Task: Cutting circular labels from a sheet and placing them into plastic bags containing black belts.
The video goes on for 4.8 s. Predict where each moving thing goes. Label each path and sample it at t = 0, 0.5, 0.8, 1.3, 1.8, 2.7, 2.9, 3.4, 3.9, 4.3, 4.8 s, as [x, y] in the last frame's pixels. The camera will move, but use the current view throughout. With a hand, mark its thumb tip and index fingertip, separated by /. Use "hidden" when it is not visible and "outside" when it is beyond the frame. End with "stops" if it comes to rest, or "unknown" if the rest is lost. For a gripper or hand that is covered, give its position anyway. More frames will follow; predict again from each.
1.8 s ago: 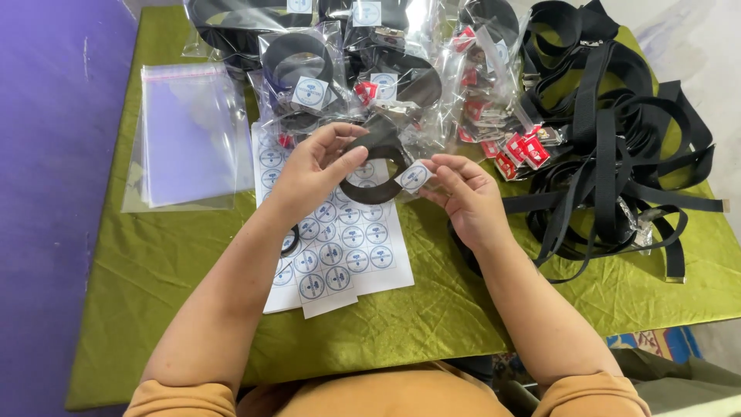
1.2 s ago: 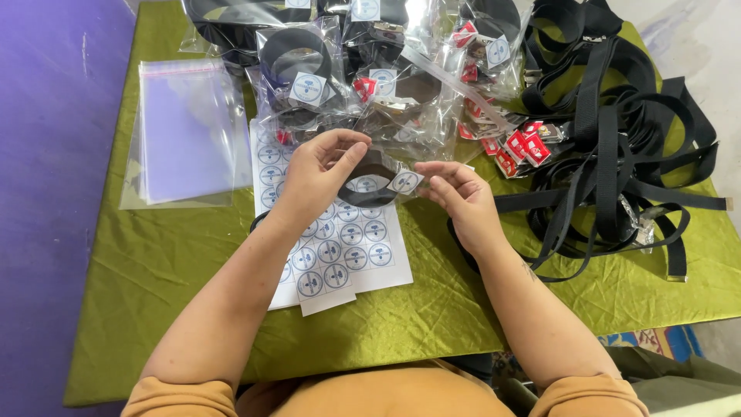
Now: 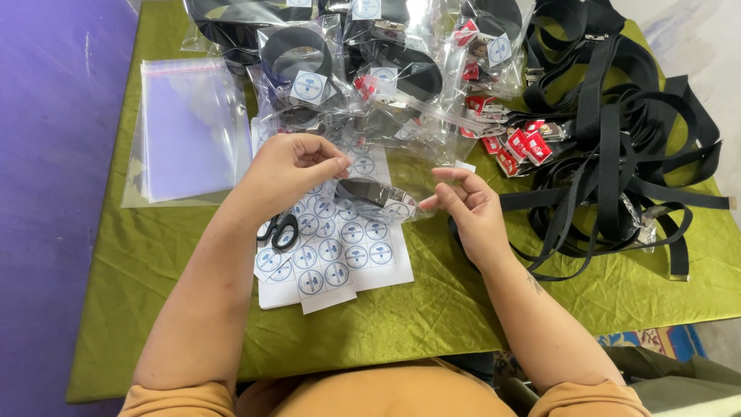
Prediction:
coiled black belt in labelled clear bag: [381, 195] [380, 198] [376, 210] [378, 213] [371, 207] [391, 165] [389, 185] [389, 189] [389, 181] [384, 182] [390, 186]
bunch of belts with red-tagged buckles: [514, 139] [514, 139] [514, 139] [514, 139] [514, 139] [514, 139] [514, 139] [514, 139] [514, 139] [499, 127] [498, 131]
left hand: [343, 163]/[349, 163] [337, 158]/[345, 158] [329, 179]/[332, 130] [345, 228]/[339, 197] [360, 175]/[359, 162] [372, 180]/[379, 156] [369, 190]/[372, 172] [361, 199]/[365, 172] [359, 190]/[361, 161] [351, 190]/[355, 163] [356, 194]/[361, 166]
right hand: [439, 186]/[435, 170] [444, 186]/[437, 181] [438, 193]/[461, 161] [432, 205]/[418, 194] [406, 223]/[411, 209] [429, 190]/[431, 173] [415, 199]/[418, 174] [406, 204]/[408, 181] [423, 197]/[424, 169] [478, 157]/[509, 106] [496, 156]/[497, 115]

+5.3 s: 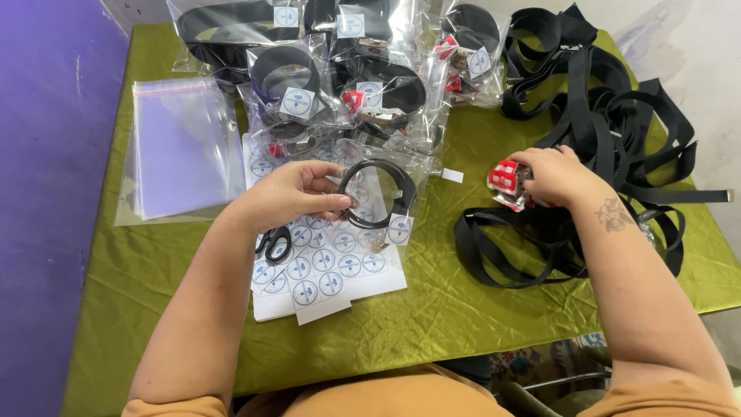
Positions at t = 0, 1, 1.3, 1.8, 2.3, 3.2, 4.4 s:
coiled black belt in labelled clear bag: [379, 198] [451, 193] [501, 141] [496, 145] [487, 137] [483, 142] [483, 142]
bunch of belts with red-tagged buckles: [515, 183] [564, 191] stops
black belt with silver buckle: hidden hidden hidden hidden hidden [668, 141] [626, 261]
left hand: [347, 205]/[352, 178] [424, 194]/[419, 171] [488, 149]/[469, 109] [458, 161]/[465, 124] [473, 207]/[462, 174] [466, 237]/[458, 199] [470, 307]/[488, 278]
right hand: [530, 182]/[511, 161] [492, 173]/[473, 143] [516, 123]/[519, 113] [495, 131]/[509, 122] [485, 149]/[502, 134] [682, 99]/[707, 88] [656, 180]/[689, 159]

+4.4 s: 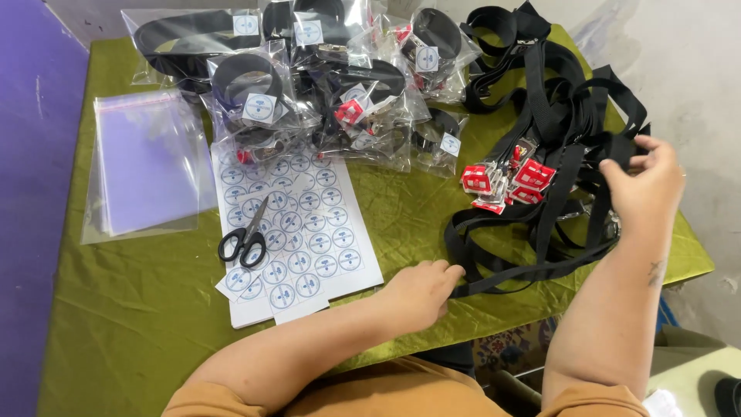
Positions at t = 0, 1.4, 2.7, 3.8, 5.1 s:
black belt with silver buckle: [585, 243] [396, 179] [202, 186] [358, 164] [365, 133]
left hand: [442, 301]/[459, 271] outside outside [342, 170]/[339, 156] [362, 176]/[363, 126]
right hand: [608, 164]/[636, 142] [672, 24]/[636, 74] [387, 243]/[408, 247] [447, 198]/[412, 198] [369, 167]/[352, 164]

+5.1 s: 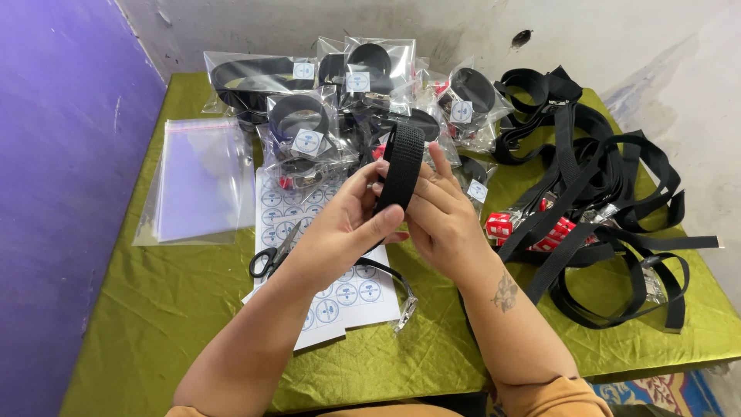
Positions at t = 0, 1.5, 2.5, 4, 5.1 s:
black belt with silver buckle: [402, 168] [385, 178] [387, 174] [395, 177] [499, 159]
left hand: [396, 204]/[400, 162] [397, 204]/[391, 155] [395, 203]/[389, 145] [399, 204]/[389, 149] [410, 224]/[425, 201]
right hand: [402, 198]/[387, 194] [397, 199]/[396, 195] [403, 189]/[402, 179] [458, 172]/[434, 159] [484, 190]/[497, 182]

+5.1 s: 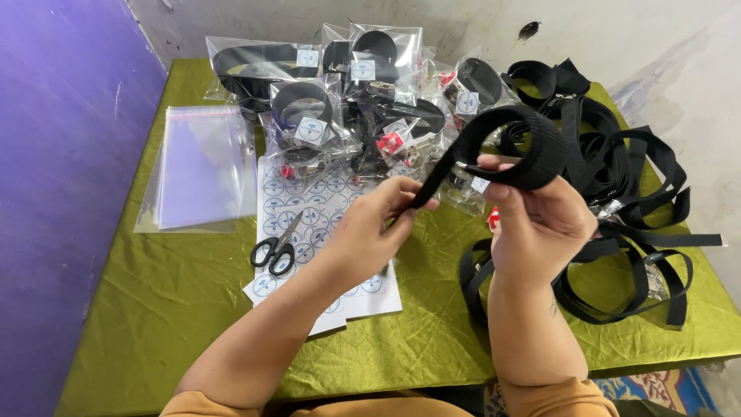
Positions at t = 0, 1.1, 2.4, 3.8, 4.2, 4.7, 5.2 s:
black belt with silver buckle: [507, 148] [424, 232] [382, 162] [401, 229] [402, 230] [410, 225] [417, 220]
empty clear plastic bag: [195, 170] [195, 170] [195, 170] [198, 164] [200, 164] [323, 171] [334, 246]
left hand: [415, 214]/[431, 191] [387, 207]/[395, 218] [364, 156]/[370, 145] [239, 181]/[221, 169] [226, 178]/[217, 179] [324, 240]/[337, 231] [359, 276]/[355, 266]
right hand: [491, 180]/[505, 171] [443, 243]/[437, 234] [402, 188]/[409, 129] [405, 252]/[405, 243] [406, 252]/[407, 244] [412, 245]/[417, 235] [420, 237]/[425, 228]

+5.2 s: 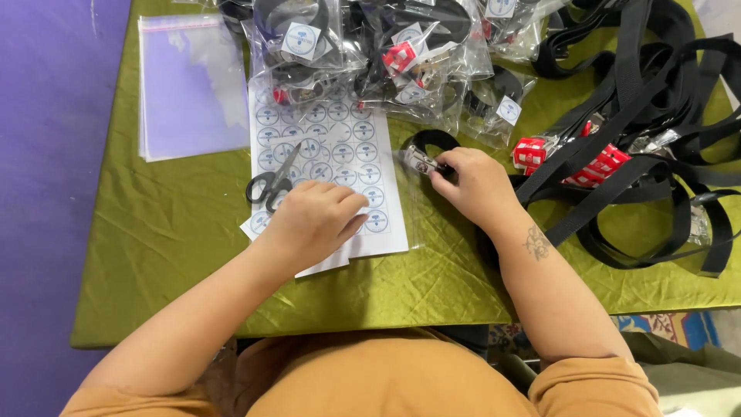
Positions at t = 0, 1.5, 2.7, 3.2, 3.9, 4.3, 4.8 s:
black belt with silver buckle: [430, 155] [430, 162] [394, 174] [396, 187] [424, 155] [425, 144] [414, 152]
empty clear plastic bag: [330, 185] [284, 182] [309, 180] [304, 181] [307, 177] [312, 181] [315, 170]
left hand: [362, 218]/[358, 207] [336, 215]/[345, 211] [388, 203]/[392, 178] [395, 216]/[399, 198] [393, 222]/[373, 202] [371, 215]/[371, 210] [363, 202]/[362, 192]
right hand: [432, 175]/[439, 164] [441, 176]/[435, 171] [396, 206]/[413, 192] [407, 220]/[399, 185] [425, 187]/[424, 169] [432, 171]/[429, 150] [440, 181]/[427, 163]

